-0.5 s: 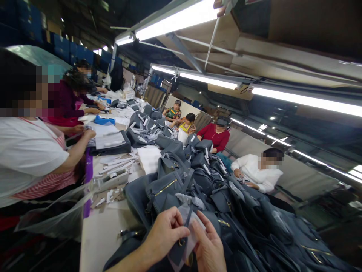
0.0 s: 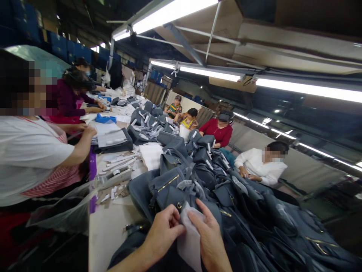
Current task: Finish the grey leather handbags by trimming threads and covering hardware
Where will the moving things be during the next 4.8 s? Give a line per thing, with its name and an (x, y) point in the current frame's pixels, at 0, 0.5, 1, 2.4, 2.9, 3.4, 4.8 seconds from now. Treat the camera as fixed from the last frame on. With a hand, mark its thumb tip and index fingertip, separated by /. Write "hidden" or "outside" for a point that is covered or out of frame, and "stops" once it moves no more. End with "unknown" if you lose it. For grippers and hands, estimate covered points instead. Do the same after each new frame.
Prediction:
grey leather handbag with gold buckle: (180, 234) (181, 218) (182, 225) (185, 234) stops
white translucent wrapping sheet: (189, 238) (189, 233) (188, 223) (186, 220) (188, 227) (196, 238) (186, 227)
left hand: (180, 229)/(177, 223) (190, 204)/(186, 201) (182, 214)/(181, 204) (174, 248)/(173, 258) (174, 253)/(172, 256) (200, 221)/(194, 216) (195, 204)/(191, 211)
right hand: (191, 211)/(197, 200) (195, 206)/(200, 197) (190, 198)/(194, 191) (190, 200)/(196, 191) (192, 200)/(196, 191) (198, 204)/(201, 194) unknown

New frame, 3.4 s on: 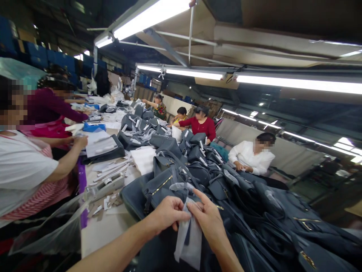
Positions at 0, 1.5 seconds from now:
white translucent wrapping sheet: (189, 236) (178, 226)
left hand: (190, 218)/(186, 214) (185, 202)/(183, 209)

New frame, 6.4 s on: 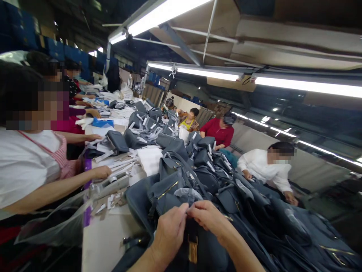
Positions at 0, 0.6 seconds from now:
white translucent wrapping sheet: (188, 212) (182, 224)
left hand: (183, 216)/(190, 209) (185, 217)/(182, 222)
right hand: (187, 211)/(192, 220) (183, 207)/(185, 207)

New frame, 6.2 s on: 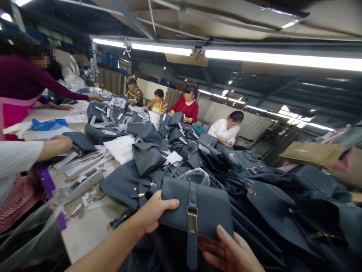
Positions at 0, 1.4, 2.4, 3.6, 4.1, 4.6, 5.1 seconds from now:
grey leather handbag with gold buckle: (193, 223) (186, 224) (189, 223) (183, 220) (184, 219) (181, 222) (173, 220)
left hand: (183, 206)/(181, 196) (174, 236)/(184, 240) (185, 236)/(178, 235) (120, 245)/(119, 251) (148, 227)/(142, 233) (159, 180)/(161, 204) (173, 183)/(175, 172)
right hand: (210, 223)/(204, 229) (199, 215)/(193, 216) (194, 219)/(192, 207) (192, 217)/(193, 214) (188, 222)/(194, 214) (212, 214)/(198, 197) (185, 209)/(178, 203)

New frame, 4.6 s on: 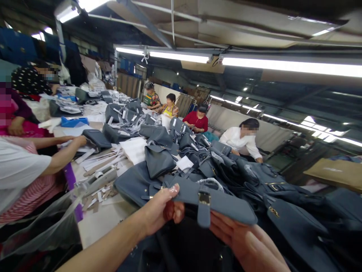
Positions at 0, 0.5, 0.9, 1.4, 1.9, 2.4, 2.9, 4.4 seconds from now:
grey leather handbag with gold buckle: (201, 230) (188, 227) (184, 233) (186, 235) (182, 231) (181, 233) (182, 231) (194, 241)
left hand: (178, 184)/(179, 209) (190, 189)/(190, 178) (177, 212)/(183, 203) (189, 205)/(180, 208) (189, 205)/(182, 207) (186, 206)/(184, 209) (181, 208)/(180, 209) (219, 226)/(216, 228)
right hand: (237, 227)/(218, 207) (199, 218)/(192, 211) (198, 200)/(196, 207) (204, 207)/(200, 208) (178, 223)/(181, 232) (179, 212)/(182, 227) (218, 262)/(221, 264) (221, 226)/(220, 237)

